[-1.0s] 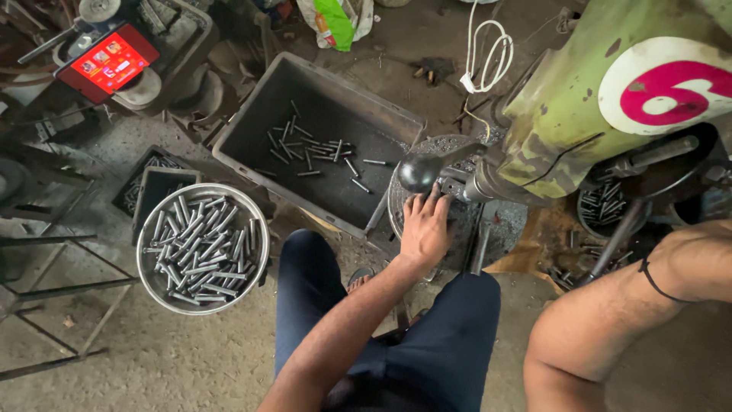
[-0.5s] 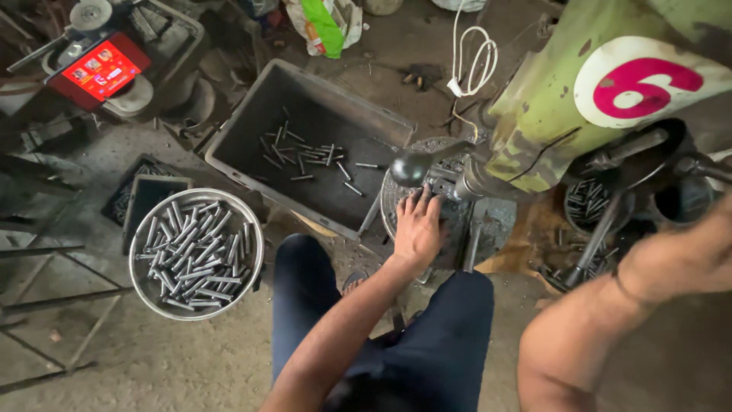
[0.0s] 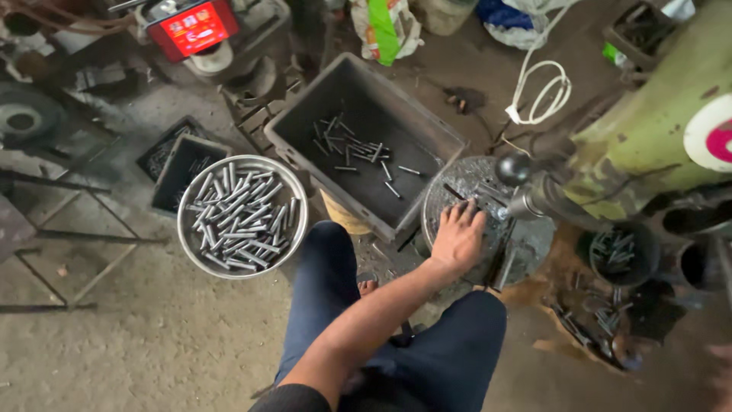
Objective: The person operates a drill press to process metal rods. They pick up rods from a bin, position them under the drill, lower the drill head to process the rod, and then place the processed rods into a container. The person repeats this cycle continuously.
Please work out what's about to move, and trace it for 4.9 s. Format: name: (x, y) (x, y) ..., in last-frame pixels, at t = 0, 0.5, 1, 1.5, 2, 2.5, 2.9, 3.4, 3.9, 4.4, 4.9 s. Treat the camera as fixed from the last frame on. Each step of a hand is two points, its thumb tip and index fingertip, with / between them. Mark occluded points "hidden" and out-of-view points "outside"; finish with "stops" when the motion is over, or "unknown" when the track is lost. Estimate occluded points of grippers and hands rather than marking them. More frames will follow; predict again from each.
drill press feed handle: (650, 277) (656, 274) (661, 271) (657, 271) (655, 268) (653, 267) (654, 266) (652, 265) (652, 263) (656, 279) (710, 275)
left hand: (480, 239)/(482, 213) (483, 235)/(487, 211) (482, 230)/(487, 211) (482, 235)/(486, 215) (483, 238)/(487, 214) (483, 238)/(486, 214) (484, 239)/(486, 215) (484, 240)/(487, 214) (484, 238)/(486, 215) (482, 234)/(487, 213) (477, 254)/(483, 233)
right hand: (672, 314)/(692, 302) (670, 308)/(677, 314) (619, 301)/(619, 313) (616, 293)/(616, 307) (619, 289)/(612, 303) (616, 286)/(619, 299) (618, 283)/(620, 296) (618, 280)/(618, 295) (616, 277)/(617, 292) (627, 300)/(635, 317) (577, 326)/(590, 339)

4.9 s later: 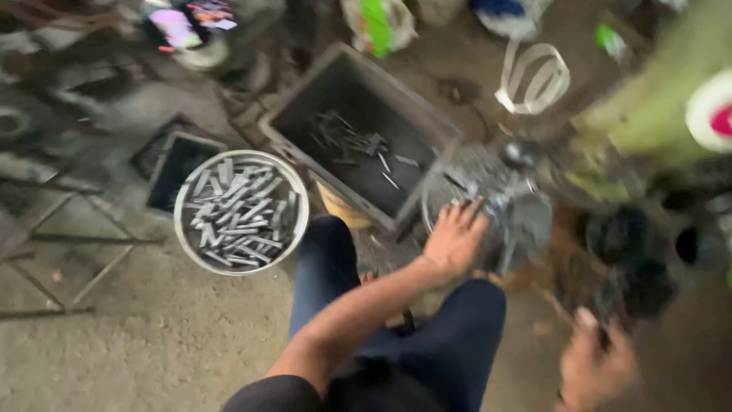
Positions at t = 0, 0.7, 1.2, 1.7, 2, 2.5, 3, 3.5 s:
drill press feed handle: (710, 253) outside stops
long tapered steel tool: (507, 254) (522, 263) (571, 306) (594, 302) (612, 321) (585, 300) (569, 285) (561, 283)
left hand: (477, 242)/(483, 221) (480, 291)/(498, 284) (523, 298)/(545, 296) (554, 267)/(555, 257) (551, 268)/(555, 258) (560, 270)/(562, 255) (553, 269)/(557, 267) (551, 267)/(557, 262)
right hand: (577, 310)/(590, 321) (530, 292)/(524, 286) (550, 324)/(551, 319) (569, 299)/(557, 303) (582, 303)/(582, 297) (560, 293)/(572, 288) (556, 289)/(564, 287) (553, 291)/(579, 285)

